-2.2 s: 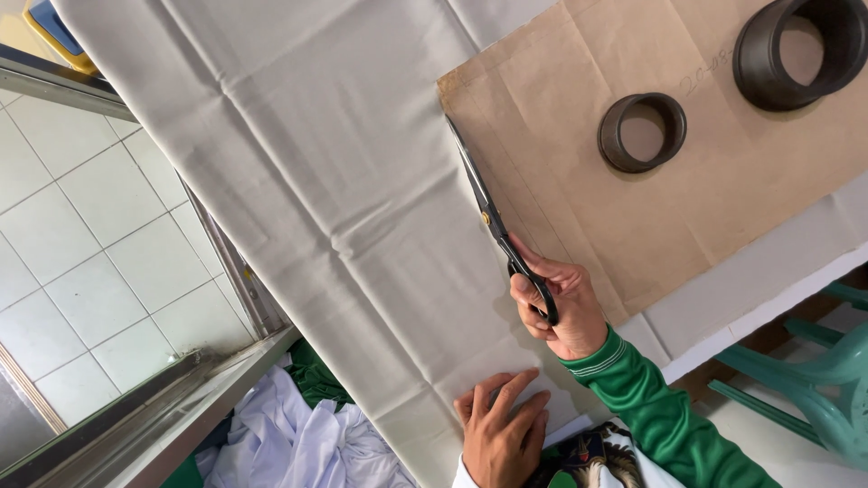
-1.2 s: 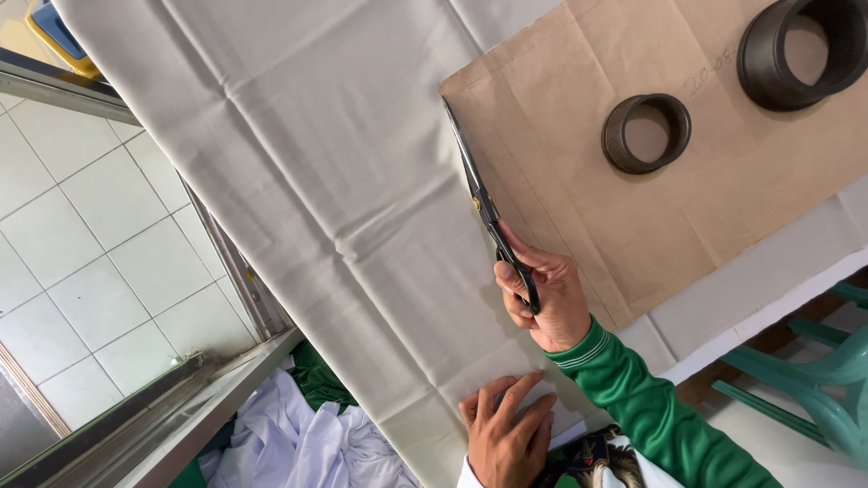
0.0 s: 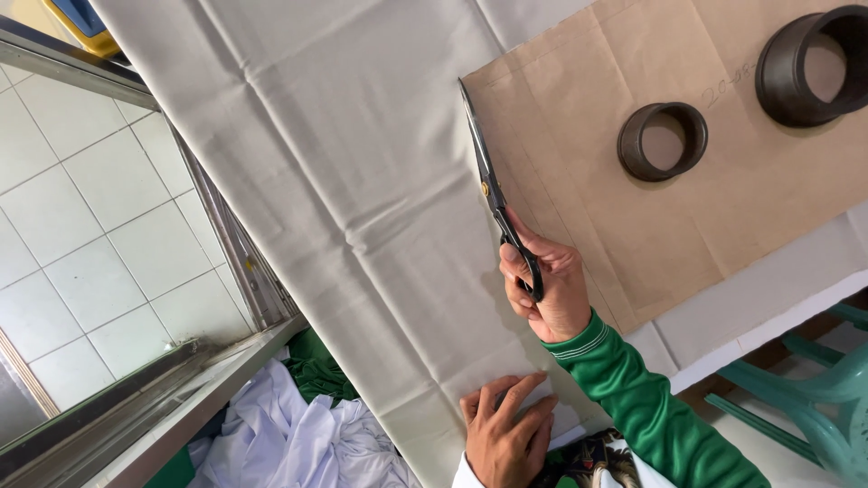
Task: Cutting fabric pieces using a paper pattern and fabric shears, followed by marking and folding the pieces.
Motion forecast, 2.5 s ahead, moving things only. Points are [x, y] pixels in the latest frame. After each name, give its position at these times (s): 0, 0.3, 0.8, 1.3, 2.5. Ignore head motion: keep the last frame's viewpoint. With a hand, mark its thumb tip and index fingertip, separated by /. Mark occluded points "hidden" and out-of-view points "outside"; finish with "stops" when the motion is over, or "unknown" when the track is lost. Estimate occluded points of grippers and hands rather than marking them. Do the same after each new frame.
black fabric shears: [495, 199] [495, 199] [492, 220] [678, 312] [596, 416]
large gray fabric sheet: [339, 176] [339, 176] [339, 176] [339, 176] outside
left hand: [547, 410]/[555, 401] [549, 414]/[557, 404] [561, 411]/[558, 397] [497, 372]/[488, 361] outside
right hand: [504, 259]/[504, 210] [502, 257]/[506, 208] [508, 271]/[499, 223] [684, 392]/[689, 330] [632, 462]/[596, 416]

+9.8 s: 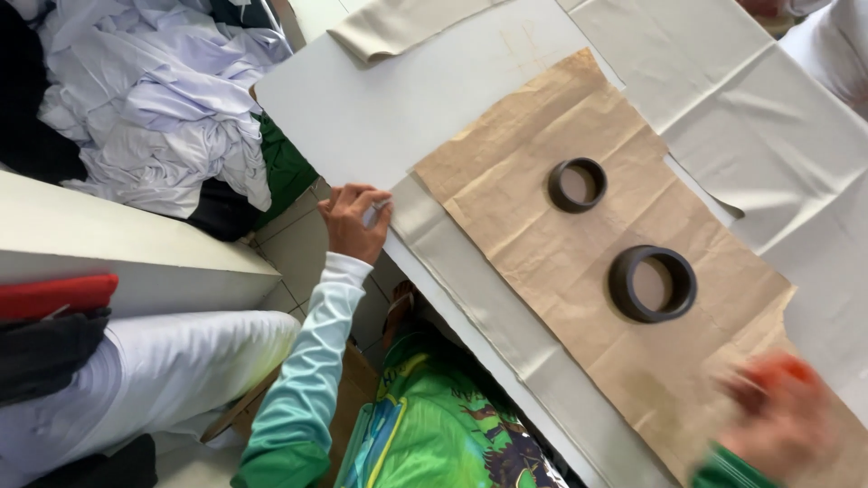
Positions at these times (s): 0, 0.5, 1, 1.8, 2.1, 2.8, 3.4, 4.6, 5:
orange tailor's chalk: [780, 373] [441, 253] [575, 315] [618, 70] [604, 94] [599, 89] [582, 88] [651, 102] [594, 111]
gray fabric garment panel: [536, 352] [536, 352] [536, 352] [463, 312] [466, 309] [568, 135] [579, 147] [566, 180] [554, 186]
left hand: [392, 204]/[388, 198] [389, 175]/[384, 168] [576, 75]/[567, 73] [567, 97]/[570, 75] [566, 103]/[568, 71] [565, 116]/[576, 63] [569, 124]/[572, 67] [562, 140]/[556, 131] [571, 123]/[573, 87]
right hand: [723, 326]/[716, 314] [444, 244]/[448, 267] [583, 309]/[569, 311] [612, 78]/[608, 98] [597, 97]/[599, 120] [599, 93]/[600, 118] [584, 98]/[592, 105] [644, 110]/[651, 125] [587, 115]/[596, 137]

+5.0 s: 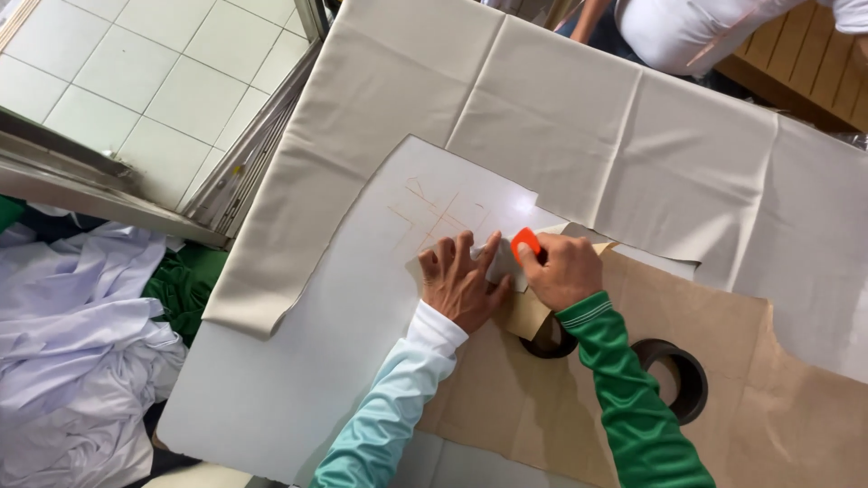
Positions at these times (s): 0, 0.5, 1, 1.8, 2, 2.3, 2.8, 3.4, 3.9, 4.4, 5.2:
large black ring weight: [667, 382] [667, 382] [667, 382] [667, 382] [667, 382] [667, 382] [667, 382] [669, 391] [820, 388] outside hidden
brown paper pattern: [651, 386] [651, 386] [651, 386] [651, 386] [646, 391] [670, 393] stops
orange tailor's chalk: [525, 245] [519, 259] [535, 254] outside outside outside outside outside outside stops
gray fabric garment panel: [505, 264] [514, 267] [520, 264] [563, 483] stops
left hand: [513, 278]/[494, 238] [516, 294]/[491, 237] [511, 297]/[493, 237] [452, 217]/[439, 202] [496, 256]/[448, 207] unknown
right hand: [518, 247]/[538, 262] [518, 265]/[531, 272] [563, 252]/[548, 250] outside outside outside outside outside outside outside [710, 402]/[723, 390]

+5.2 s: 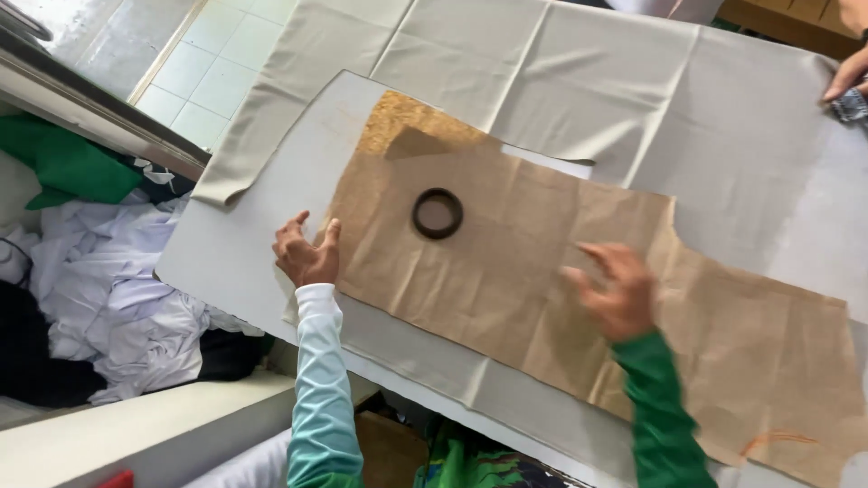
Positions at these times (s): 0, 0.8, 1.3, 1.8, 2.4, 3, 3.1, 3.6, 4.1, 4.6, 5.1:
small black ring weight: [437, 213] [464, 218] outside outside outside stops
brown paper pattern: [576, 278] [562, 279] [549, 280] [534, 280] [630, 290] [684, 346] [687, 342] outside outside outside outside
left hand: [337, 224]/[307, 213] [357, 224]/[347, 216] unknown
right hand: [576, 269]/[578, 251] [442, 234]/[479, 195] [843, 444]/outside [864, 367]/outside [780, 401]/[820, 416] outside [853, 438]/[861, 445] outside outside outside unknown

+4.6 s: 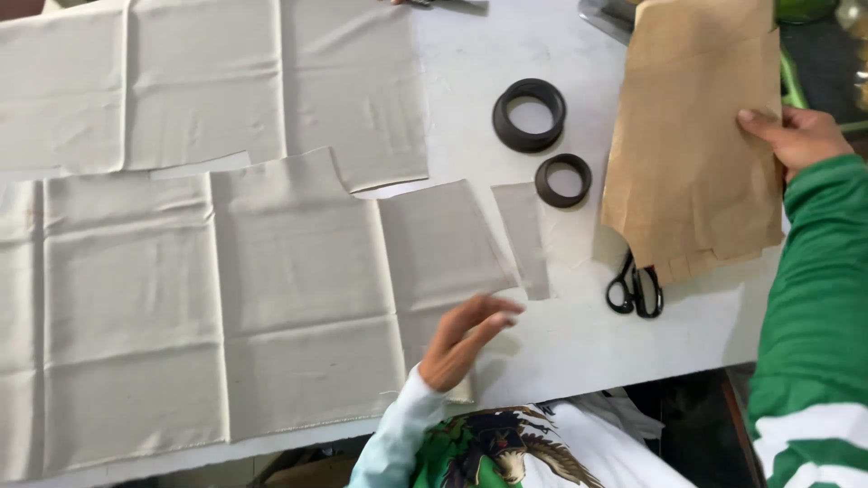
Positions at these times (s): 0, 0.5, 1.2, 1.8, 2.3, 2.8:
brown paper pattern: [698, 136] [632, 123] [632, 123] [632, 123] [632, 123] hidden
gray fabric garment panel: [244, 309] [244, 309] [264, 309] [224, 359] [259, 295] [266, 306]
left hand: [500, 315]/[516, 306] [302, 393]/[303, 386] [43, 448]/[29, 463] outside [25, 247]/outside [12, 356]/outside

